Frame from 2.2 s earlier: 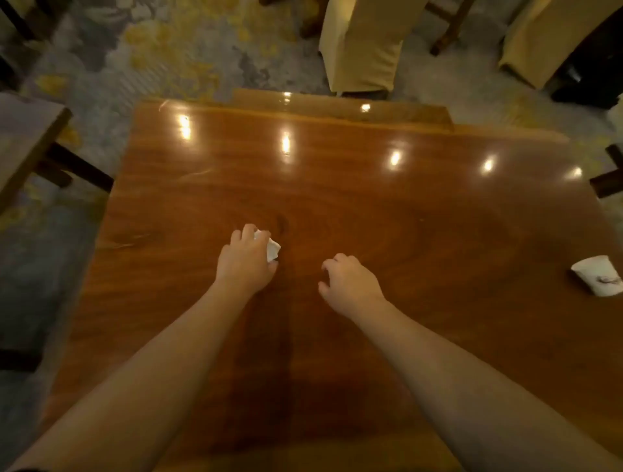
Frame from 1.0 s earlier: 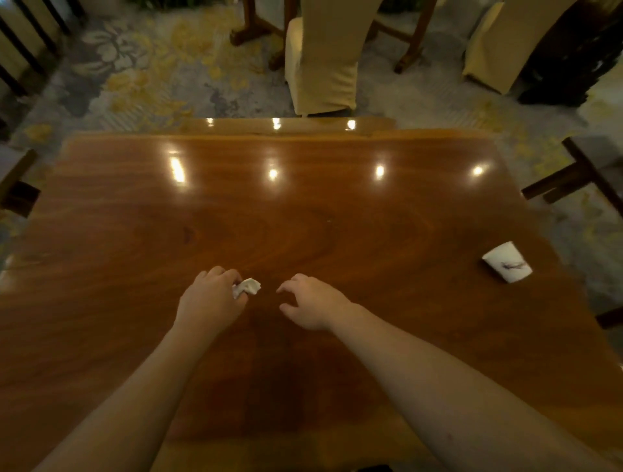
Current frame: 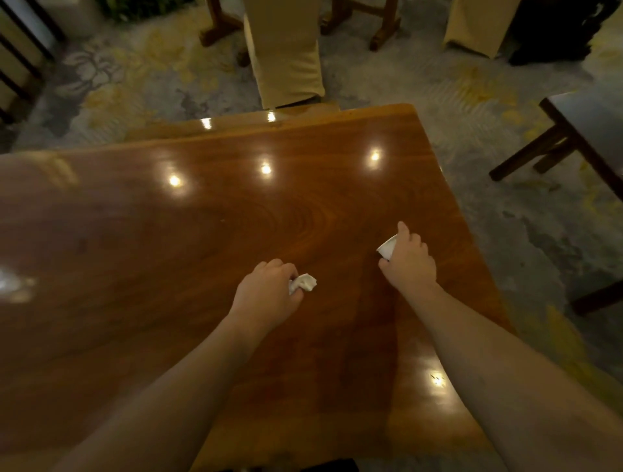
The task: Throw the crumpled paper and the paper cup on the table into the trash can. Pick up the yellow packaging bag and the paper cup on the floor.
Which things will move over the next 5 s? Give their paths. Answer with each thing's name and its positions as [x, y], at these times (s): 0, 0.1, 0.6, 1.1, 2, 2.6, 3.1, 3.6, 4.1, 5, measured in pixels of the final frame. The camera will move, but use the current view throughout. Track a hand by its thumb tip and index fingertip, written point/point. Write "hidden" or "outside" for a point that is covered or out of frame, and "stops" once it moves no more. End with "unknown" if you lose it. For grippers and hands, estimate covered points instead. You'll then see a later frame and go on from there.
crumpled white paper: [303, 283] [293, 288] [211, 343] outside outside [423, 458] [405, 409] [418, 425] [418, 425] hidden
white printed paper cup: [392, 250] [386, 253] [320, 312] outside outside [472, 466] [432, 412] [425, 418] [425, 418] hidden
left hand: [305, 282]/[301, 274] [294, 287]/[291, 279] [213, 347]/[206, 335] outside outside [421, 460]/[415, 458] [411, 417]/[398, 408] [412, 440]/[409, 439] outside [614, 260]/[600, 258]
right hand: [380, 261]/[403, 223] [375, 266]/[396, 230] [309, 332]/[321, 282] outside outside outside/[477, 460] [425, 418]/[438, 406] [450, 452]/[449, 454] outside outside

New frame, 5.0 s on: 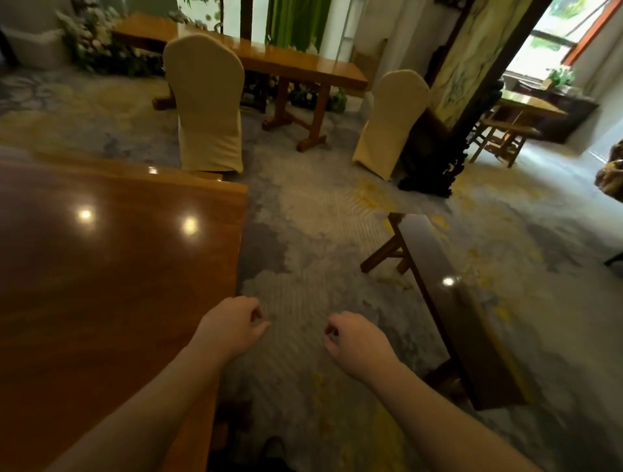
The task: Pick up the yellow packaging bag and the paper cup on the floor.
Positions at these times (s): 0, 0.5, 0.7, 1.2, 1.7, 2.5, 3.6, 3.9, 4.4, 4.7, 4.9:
yellow packaging bag: hidden hidden [182, 187] [182, 187] [182, 187] [182, 187] [171, 171] [137, 126] [79, 82] [29, 74] [4, 76]
left hand: [270, 323]/[263, 320] [288, 216]/[282, 214] [287, 185]/[283, 182] [263, 136]/[260, 134] [213, 124]/[209, 124] [174, 152]/[167, 158] [157, 185]/[154, 189] [130, 148]/[131, 152] [63, 108]/[61, 117] [19, 93]/[13, 102] outside
right hand: [322, 333]/[326, 334] [325, 210]/[328, 211] [319, 175]/[322, 176] [285, 120]/[288, 120] [239, 102]/[241, 102] [183, 139]/[184, 141] [177, 172]/[175, 175] [144, 127]/[140, 132] [84, 84]/[80, 89] [37, 76]/[33, 81] [11, 78]/[8, 83]

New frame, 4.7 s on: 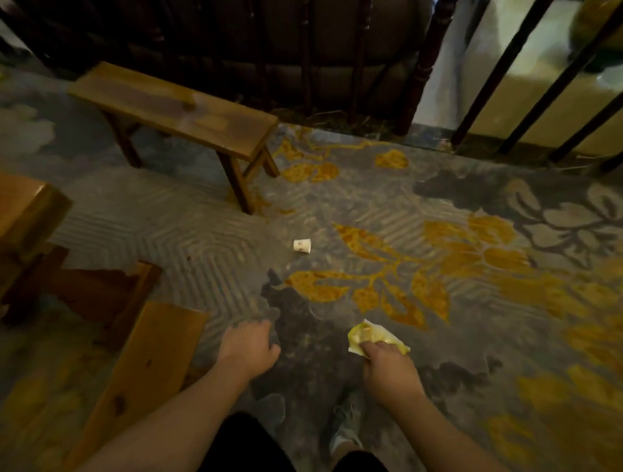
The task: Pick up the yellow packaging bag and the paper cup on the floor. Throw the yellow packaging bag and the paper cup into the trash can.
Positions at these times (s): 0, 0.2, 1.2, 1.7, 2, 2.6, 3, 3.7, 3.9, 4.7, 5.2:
yellow packaging bag: [375, 339] [380, 285] [338, 242] [334, 242] [316, 194] [214, 41] [118, 24] outside outside outside outside
white paper cup with logo: [302, 246] [302, 246] [305, 245] [302, 251] [276, 226] [160, 113] [52, 107] outside outside outside outside
left hand: [277, 343]/[268, 330] [299, 285]/[290, 270] [301, 251]/[302, 237] [308, 249]/[296, 246] [287, 214]/[271, 223] [174, 84]/[141, 107] [58, 79]/[22, 97] outside outside outside outside
right hand: [364, 359]/[360, 346] [372, 299]/[368, 292] [337, 253]/[334, 248] [335, 251]/[333, 249] [324, 205]/[320, 202] [236, 63]/[226, 58] [146, 47]/[133, 43] outside outside outside outside

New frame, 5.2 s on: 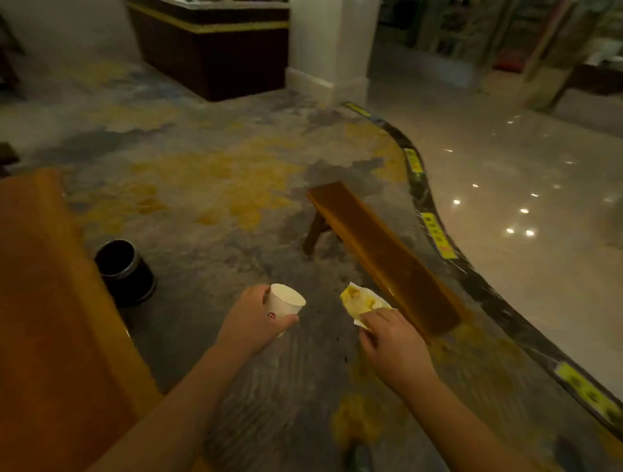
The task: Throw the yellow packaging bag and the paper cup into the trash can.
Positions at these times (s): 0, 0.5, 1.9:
yellow packaging bag: [362, 304] [280, 205] [124, 169]
white paper cup with logo: [283, 306] [223, 229] [110, 193]
left hand: [297, 317]/[273, 290] [240, 228]/[207, 226] [117, 186]/[99, 200]
right hand: [365, 339]/[362, 328] [292, 223]/[289, 219] [135, 168]/[134, 170]

